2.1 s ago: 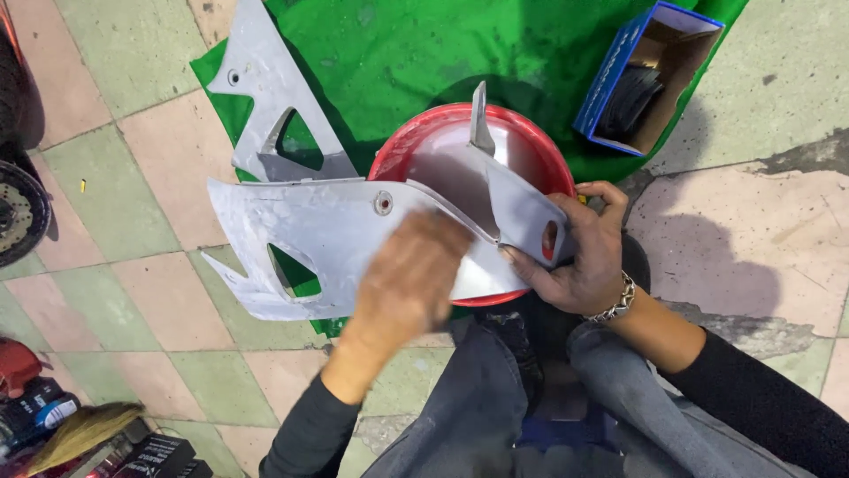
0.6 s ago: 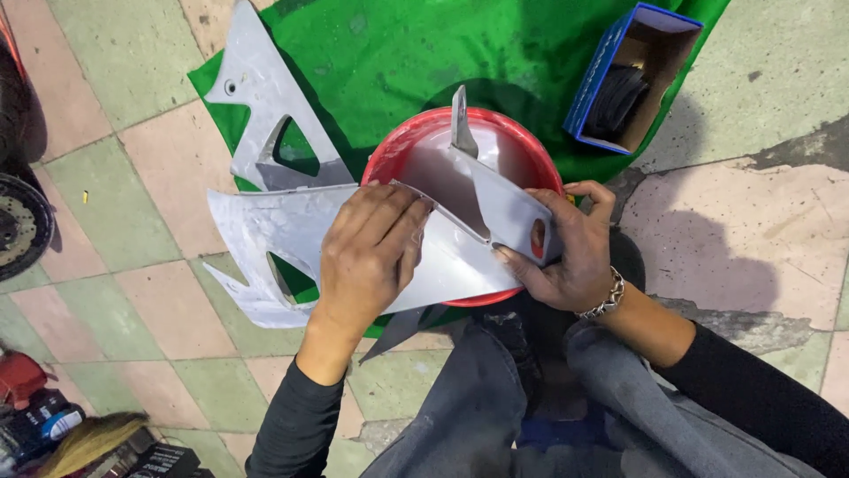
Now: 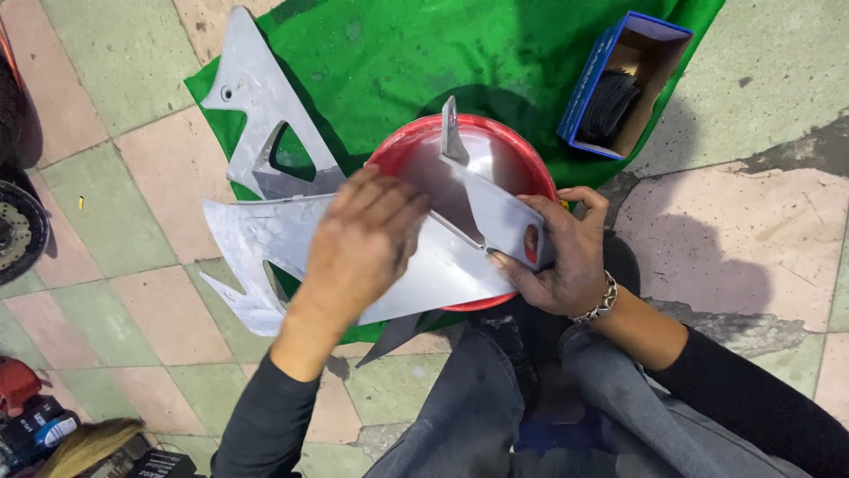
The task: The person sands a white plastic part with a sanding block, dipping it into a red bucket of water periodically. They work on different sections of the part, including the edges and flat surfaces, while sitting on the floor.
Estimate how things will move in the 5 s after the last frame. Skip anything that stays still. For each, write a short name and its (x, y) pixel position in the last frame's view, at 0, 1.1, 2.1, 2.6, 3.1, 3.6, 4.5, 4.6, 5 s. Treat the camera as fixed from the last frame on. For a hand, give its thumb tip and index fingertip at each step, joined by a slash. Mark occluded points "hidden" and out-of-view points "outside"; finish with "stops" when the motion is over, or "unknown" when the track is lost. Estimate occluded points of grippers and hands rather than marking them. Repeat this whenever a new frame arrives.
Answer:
large white plastic fairing panel: (310, 247) (318, 250) (323, 249) (340, 254) (340, 256) (326, 254) (339, 259) (348, 259) (341, 257)
dark sanding block: hidden hidden hidden hidden hidden hidden hidden (474, 255) (415, 251)
left hand: (427, 213)/(429, 206) (435, 235)/(442, 233) (444, 241)/(453, 227) (465, 252)/(465, 240) (473, 247)/(476, 240) (446, 234)/(449, 231) (440, 269)/(452, 239) (469, 294)/(482, 266) (426, 287)/(422, 248)

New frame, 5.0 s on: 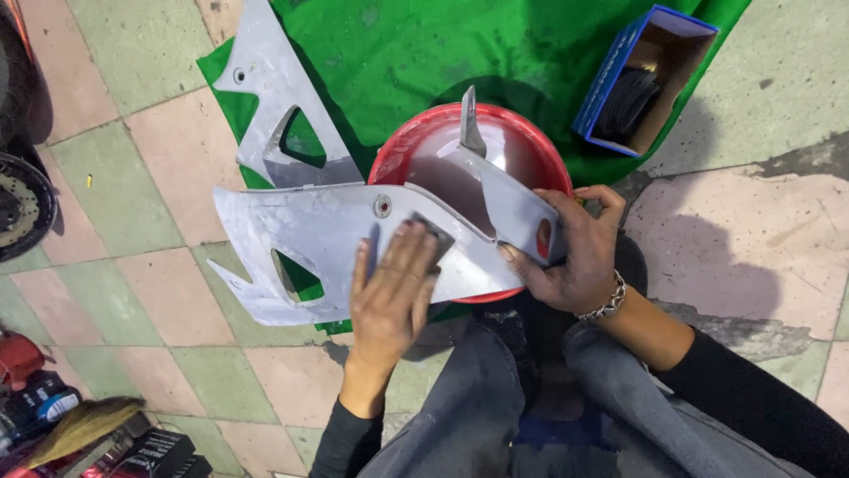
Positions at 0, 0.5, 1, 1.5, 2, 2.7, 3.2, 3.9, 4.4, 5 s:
large white plastic fairing panel: (353, 242) (334, 246) (340, 328) (340, 258) (341, 275) (337, 274) (356, 248) (351, 232) stops
dark sanding block: (427, 239) (390, 238) (383, 339) (553, 234) (529, 234) (489, 234) (452, 267) (466, 243) (481, 283) (463, 272)
left hand: (436, 276)/(434, 236) (391, 264)/(388, 231) (375, 356)/(378, 340) (379, 283)/(434, 244) (384, 292)/(405, 304) (440, 281)/(411, 267) (470, 269)/(445, 225) (443, 278)/(437, 231) (453, 276)/(431, 229) (457, 271)/(430, 228)
right hand: (503, 249)/(539, 191) (501, 254)/(540, 193) (498, 390)/(515, 334) (579, 234)/(573, 235) (481, 201)/(485, 200) (524, 243)/(494, 232) (463, 298)/(467, 280) (462, 287)/(452, 253) (504, 304)/(487, 278) (484, 294)/(470, 264)

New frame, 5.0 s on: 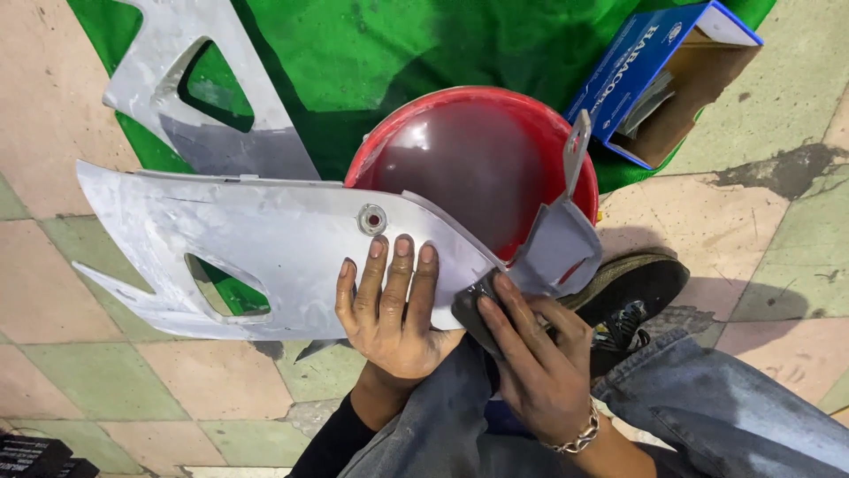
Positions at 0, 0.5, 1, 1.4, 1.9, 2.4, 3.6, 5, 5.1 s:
dark sanding block: (475, 308) (464, 300) (459, 285) (456, 286) (468, 306) (456, 290) (463, 308) (459, 295) (476, 314)
left hand: (468, 306)/(430, 249) (470, 322)/(431, 247) (463, 312)/(428, 250) (455, 309)/(430, 250) (460, 307)/(430, 251) (465, 325)/(429, 251) (447, 305)/(427, 252) (461, 320)/(428, 253) (465, 319)/(426, 252)
right hand: (501, 335)/(486, 300) (501, 326)/(480, 286) (484, 317)/(472, 275) (485, 319)/(472, 275) (497, 341)/(482, 298) (489, 321)/(474, 277) (494, 341)/(481, 301) (495, 317)/(475, 282) (512, 339)/(489, 302)

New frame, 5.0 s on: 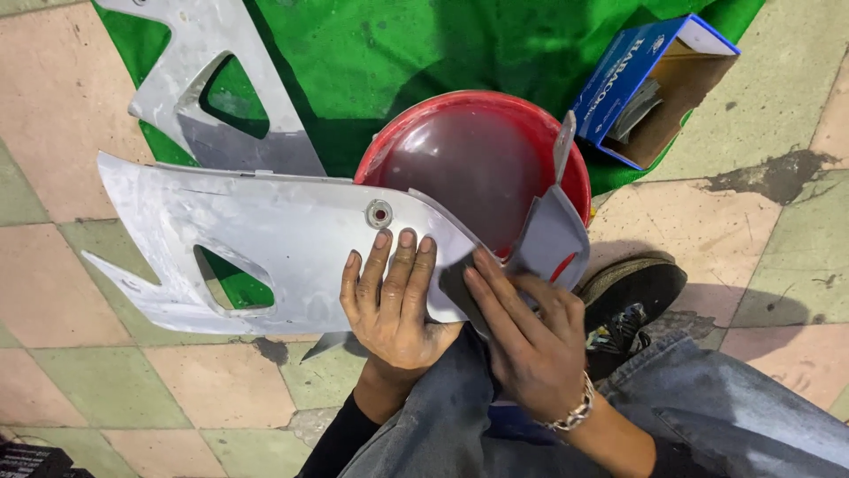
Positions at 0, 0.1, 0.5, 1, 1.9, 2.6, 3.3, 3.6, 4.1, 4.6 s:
large white plastic fairing panel: (338, 246) (338, 245) (339, 246) (339, 245) (338, 245) (345, 213) (360, 233) (362, 241) (367, 245) (365, 222)
dark sanding block: (458, 283) (474, 301) (477, 299) (460, 299) (460, 300) (465, 260) (470, 267) (484, 291) (487, 266) (504, 260)
left hand: (460, 306)/(429, 244) (463, 305)/(427, 243) (467, 305)/(428, 242) (457, 310)/(429, 242) (456, 309)/(429, 242) (484, 303)/(436, 200) (472, 251)/(458, 205) (464, 262)/(460, 216) (469, 250)/(459, 208) (484, 234)/(463, 186)
right hand: (492, 304)/(473, 270) (508, 325)/(486, 290) (504, 323)/(489, 287) (493, 324)/(470, 285) (495, 326)/(473, 286) (497, 292)/(477, 252) (490, 296)/(481, 256) (495, 316)/(492, 280) (499, 296)/(495, 257) (518, 294)/(514, 251)

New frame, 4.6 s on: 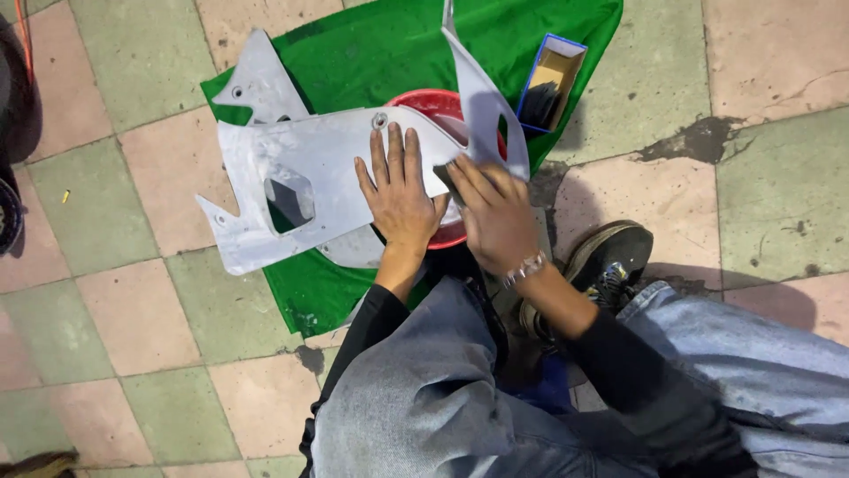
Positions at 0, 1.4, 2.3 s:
dark sanding block: (447, 178) (459, 205) (466, 222)
left hand: (441, 178)/(411, 131) (458, 216)/(421, 155) (449, 201)/(428, 158)
right hand: (464, 206)/(450, 167) (474, 233)/(463, 197) (482, 251)/(472, 214)

